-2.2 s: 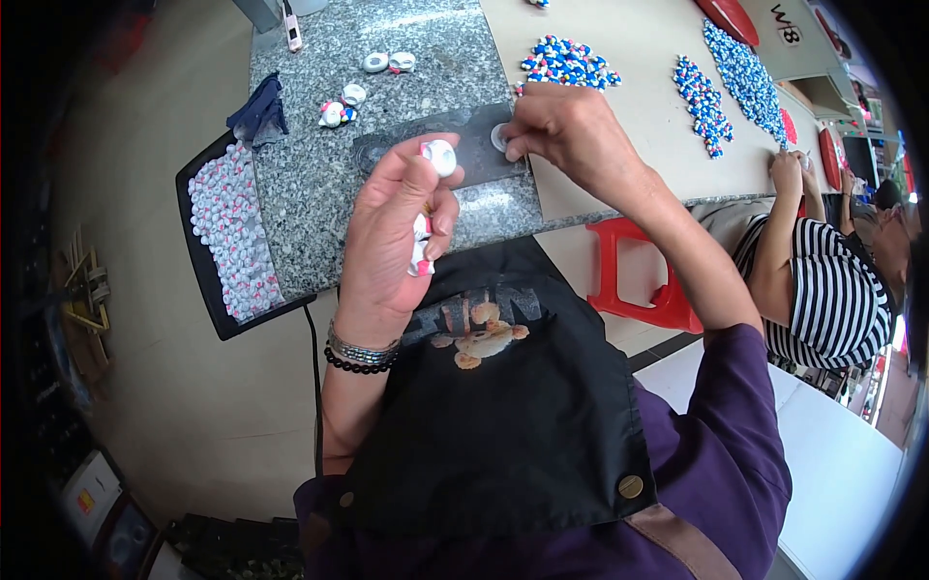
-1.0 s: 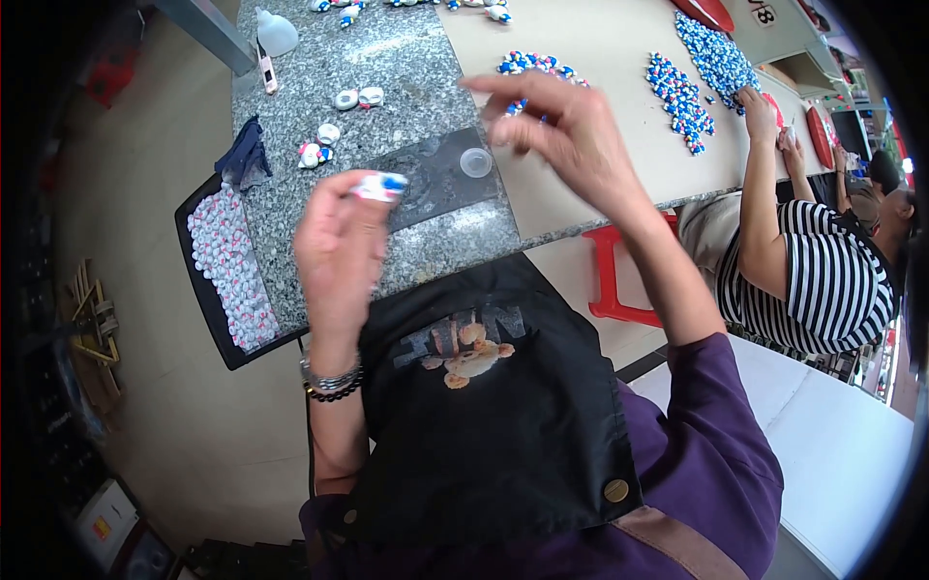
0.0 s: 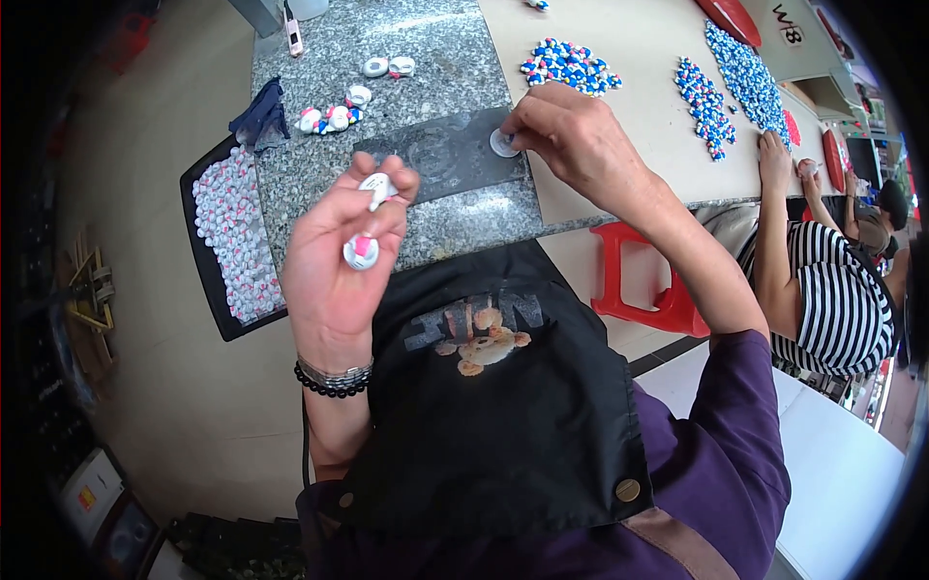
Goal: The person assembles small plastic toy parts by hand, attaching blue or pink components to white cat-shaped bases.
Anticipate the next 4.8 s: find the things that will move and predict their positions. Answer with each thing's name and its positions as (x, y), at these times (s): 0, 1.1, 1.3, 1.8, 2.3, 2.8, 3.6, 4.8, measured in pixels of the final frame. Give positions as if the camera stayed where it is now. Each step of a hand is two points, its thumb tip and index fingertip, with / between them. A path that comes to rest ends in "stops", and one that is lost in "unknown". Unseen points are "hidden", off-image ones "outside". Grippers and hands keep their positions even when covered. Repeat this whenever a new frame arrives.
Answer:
white cat-shaped toy head: (377, 188) (443, 165) (455, 165) (470, 176) (461, 166) (433, 137) (389, 94) (389, 94)
white cat-shaped toy head: (360, 252) (429, 266) (434, 264) (459, 268) (462, 252) (448, 217) (427, 161) (457, 167)
small blue toy body: (507, 139) (522, 123) (525, 128) (492, 174) (485, 170) (394, 110) (405, 95) (405, 95)
small blue toy body: hidden hidden hidden hidden hidden hidden (559, 121) (511, 130)
left hand: (354, 181)/(362, 156) (416, 154)/(464, 142) (418, 151)/(476, 147) (438, 150)/(483, 168) (440, 140)/(473, 155) (400, 83)/(370, 97) (408, 158)/(431, 131) (450, 164)/(463, 151)
right hand: (520, 134)/(517, 124) (533, 122)/(529, 117) (531, 126)/(524, 119) (501, 178)/(502, 162) (502, 175)/(502, 151) (557, 123)/(554, 109) (567, 120)/(548, 107) (516, 135)/(511, 125)

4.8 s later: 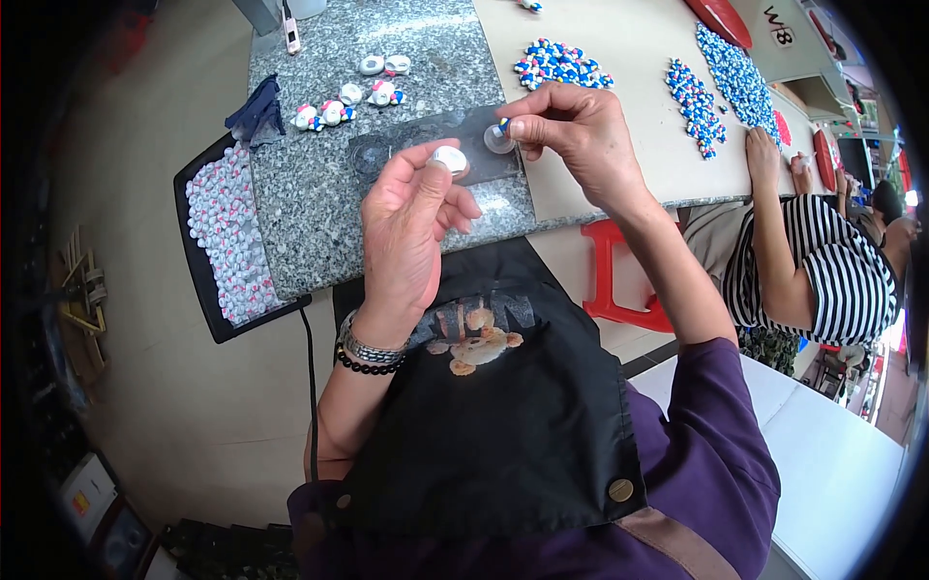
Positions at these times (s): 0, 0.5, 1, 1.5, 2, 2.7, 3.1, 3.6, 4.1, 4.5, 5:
white cat-shaped toy head: (449, 161) (470, 159) (409, 100) (383, 71) (436, 65) (440, 82) (443, 92) stops
small blue toy body: (502, 128) (488, 157) (433, 97) (400, 69) (455, 67) (458, 85) (459, 94) stops
small blue toy body: (523, 120) (523, 120) (523, 120) (530, 118) (525, 117) (517, 117) (517, 117) (546, 118) (564, 114) stops
left hand: (442, 158)/(455, 147) (475, 162)/(474, 154) (418, 101)/(412, 95) (389, 75)/(374, 64) (441, 71)/(434, 53) (464, 142)/(444, 100) (331, 378)/(337, 389) (298, 242)/(270, 250) (290, 241)/(271, 251) (296, 242)/(285, 246) (297, 250)/(292, 249)
right hand: (507, 131)/(502, 121) (492, 156)/(498, 149) (515, 75)/(508, 61) (531, 131)/(527, 112) (460, 75)/(471, 66) (541, 56)/(533, 46) (580, 128)/(579, 123) (568, 124)/(572, 113) (578, 120)/(586, 109) stops

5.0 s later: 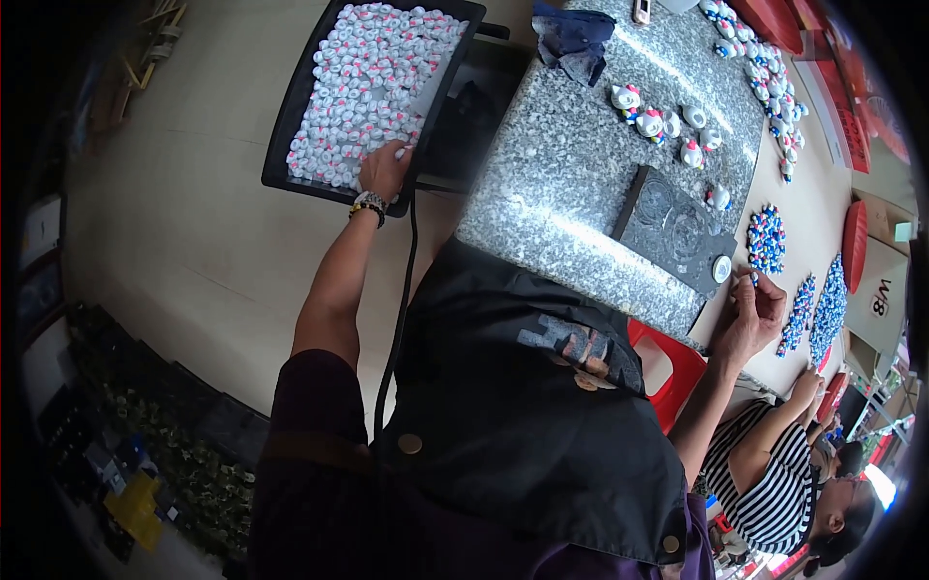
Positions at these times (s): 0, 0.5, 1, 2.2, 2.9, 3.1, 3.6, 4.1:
white cat-shaped toy head: hidden hidden hidden (703, 269) (728, 279) (723, 280) (721, 287) (728, 155)
white cat-shaped toy head: hidden hidden hidden (682, 286) (709, 300) (707, 299) hidden hidden
small blue toy body: (753, 277) (760, 277) (743, 278) (736, 263) (757, 297) (745, 295) (725, 298) (730, 168)
left hand: (409, 151)/(403, 146) (334, 156)/(345, 154) (493, 355)/(486, 349) (706, 250)/(710, 252) (729, 271)/(733, 264) (725, 281)/(720, 266) (716, 292)/(714, 274) (729, 152)/(725, 137)
right hand: (746, 277)/(755, 277) (760, 281)/(765, 270) (736, 274)/(748, 268) (734, 267)/(735, 255) (755, 298)/(759, 285) (742, 297)/(749, 288) (723, 302)/(740, 305) (740, 244)/(751, 238)

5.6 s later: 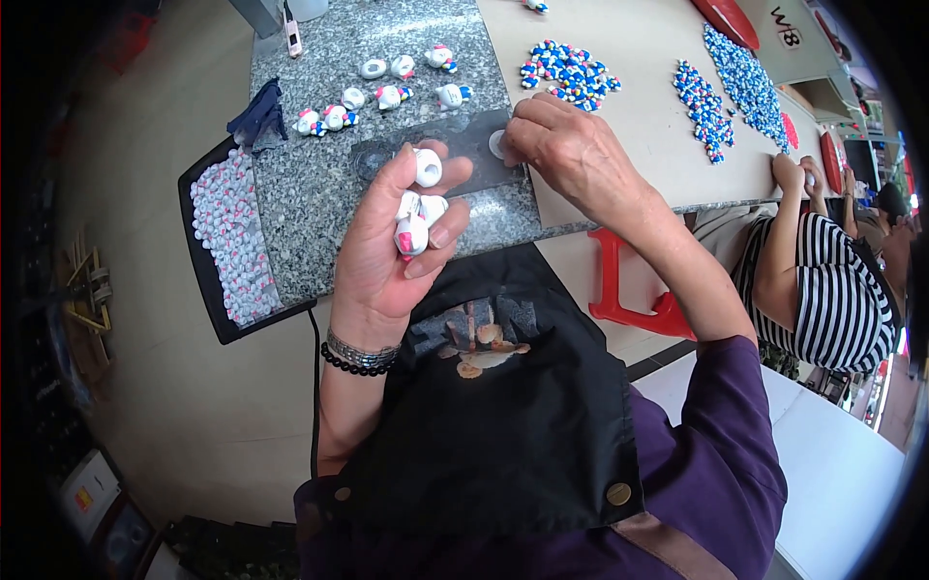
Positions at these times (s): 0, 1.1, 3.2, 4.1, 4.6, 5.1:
white cat-shaped toy head: (427, 167) (482, 143) (409, 35) stops
white cat-shaped toy head: (431, 209) hidden (434, 166) (465, 136) (462, 136) (478, 152)
white cat-shaped toy head: hidden hidden (436, 204) (465, 187) (462, 178) hidden
white cat-shaped toy head: hidden hidden (415, 253) (448, 228) (450, 221) hidden
small blue toy body: hidden (498, 143) (414, 46) stops
small blue toy body: hidden hidden hidden (532, 115) (507, 132) (498, 154)
left hand: (399, 149)/(442, 146) (488, 142)/(485, 147) (391, 151)/(451, 142) (449, 141)/(477, 123) (449, 132)/(465, 122) (486, 157)/(477, 141)
right hand: (520, 150)/(522, 143) (498, 153)/(514, 147) (520, 146)/(516, 137) (538, 110)/(527, 102) (516, 126)/(509, 118) (495, 156)/(501, 156)

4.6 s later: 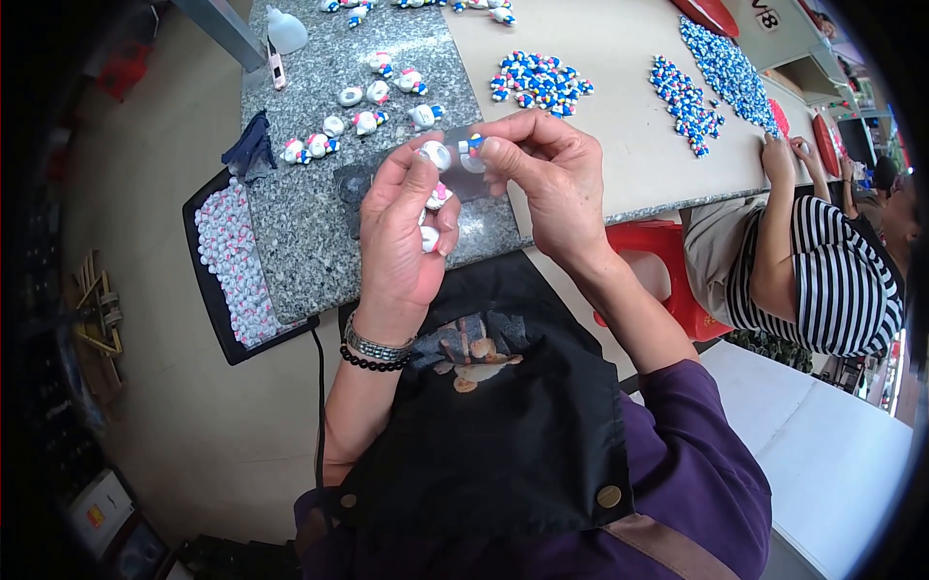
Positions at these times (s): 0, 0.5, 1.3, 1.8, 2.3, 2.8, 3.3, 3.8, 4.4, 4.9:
white cat-shaped toy head: (434, 155) (449, 169) (365, 118) (362, 136) stops
white cat-shaped toy head: (437, 196) hidden hidden (423, 170) (407, 182) (412, 181) (425, 171) (437, 177) (356, 81) (350, 79)
white cat-shaped toy head: hidden hidden hidden (406, 215) (401, 233) (416, 227) (425, 216) (404, 205) (372, 142) (350, 99)
white cat-shaped toy head: (428, 238) hidden hidden (399, 245) (394, 266) (411, 260) (419, 247) hidden hidden (321, 149)
small blue toy body: (472, 146) (466, 169) (377, 114) (358, 148) stops
small blue toy body: hidden hidden (553, 112) (539, 125) (486, 153) (489, 137) (462, 152) (456, 175) hidden hidden
small blue toy body: hidden hidden hidden hidden hidden hidden hidden hidden (574, 101) (548, 111)
left hand: (420, 153)/(437, 141) (456, 174)/(448, 158) (369, 126)/(352, 106) (412, 168)/(437, 154) (367, 172)/(430, 163) (413, 178)/(436, 158) (424, 170)/(436, 139) (443, 182)/(435, 167) (365, 75)/(348, 78) (338, 82)/(342, 72)
right hand: (482, 140)/(476, 133) (465, 171)/(471, 171) (553, 122)/(560, 106) (545, 120)/(533, 113) (490, 150)/(486, 140) (493, 139)/(488, 130) (469, 149)/(462, 138) (456, 178)/(459, 168) (567, 105)/(578, 92) (554, 106)/(543, 105)

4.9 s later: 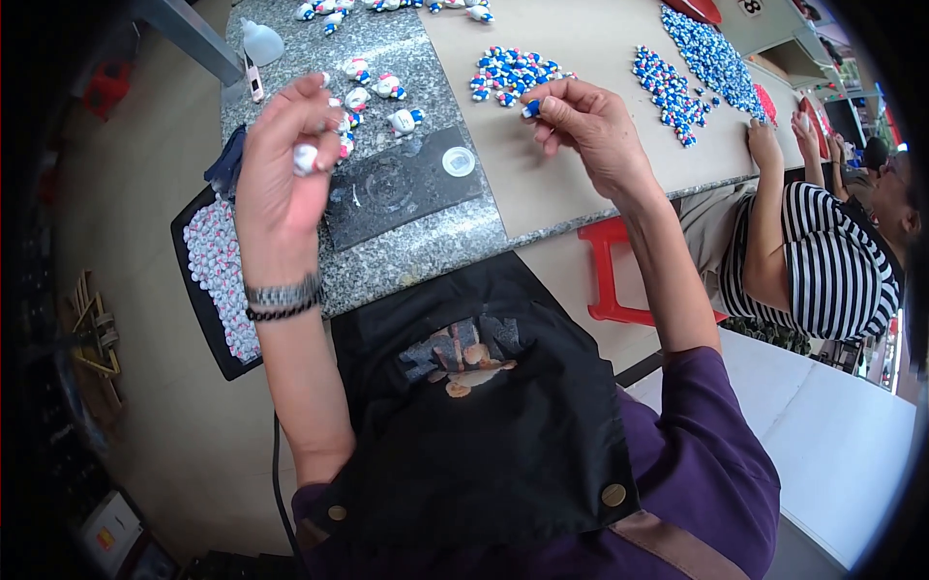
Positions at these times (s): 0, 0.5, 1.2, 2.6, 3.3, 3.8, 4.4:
white cat-shaped toy head: (332, 106) (384, 197) (419, 211) (418, 187) (440, 185) (392, 97) hidden
white cat-shaped toy head: (305, 158) (379, 286) (402, 286) (403, 272) hidden hidden hidden
small blue toy body: (533, 109) (467, 152) (481, 152) (477, 138) (457, 183) (413, 96) hidden
left hand: (319, 90)/(323, 79) (357, 197)/(403, 180) (396, 200)/(429, 188) (412, 185)/(421, 176) (452, 192)/(439, 188) (406, 105)/(384, 103) (400, 65)/(376, 48)
right hand: (539, 103)/(528, 104) (473, 145)/(467, 133) (482, 144)/(470, 135) (480, 132)/(476, 127) (462, 179)/(465, 169) (503, 90)/(505, 80) (504, 79)/(497, 78)

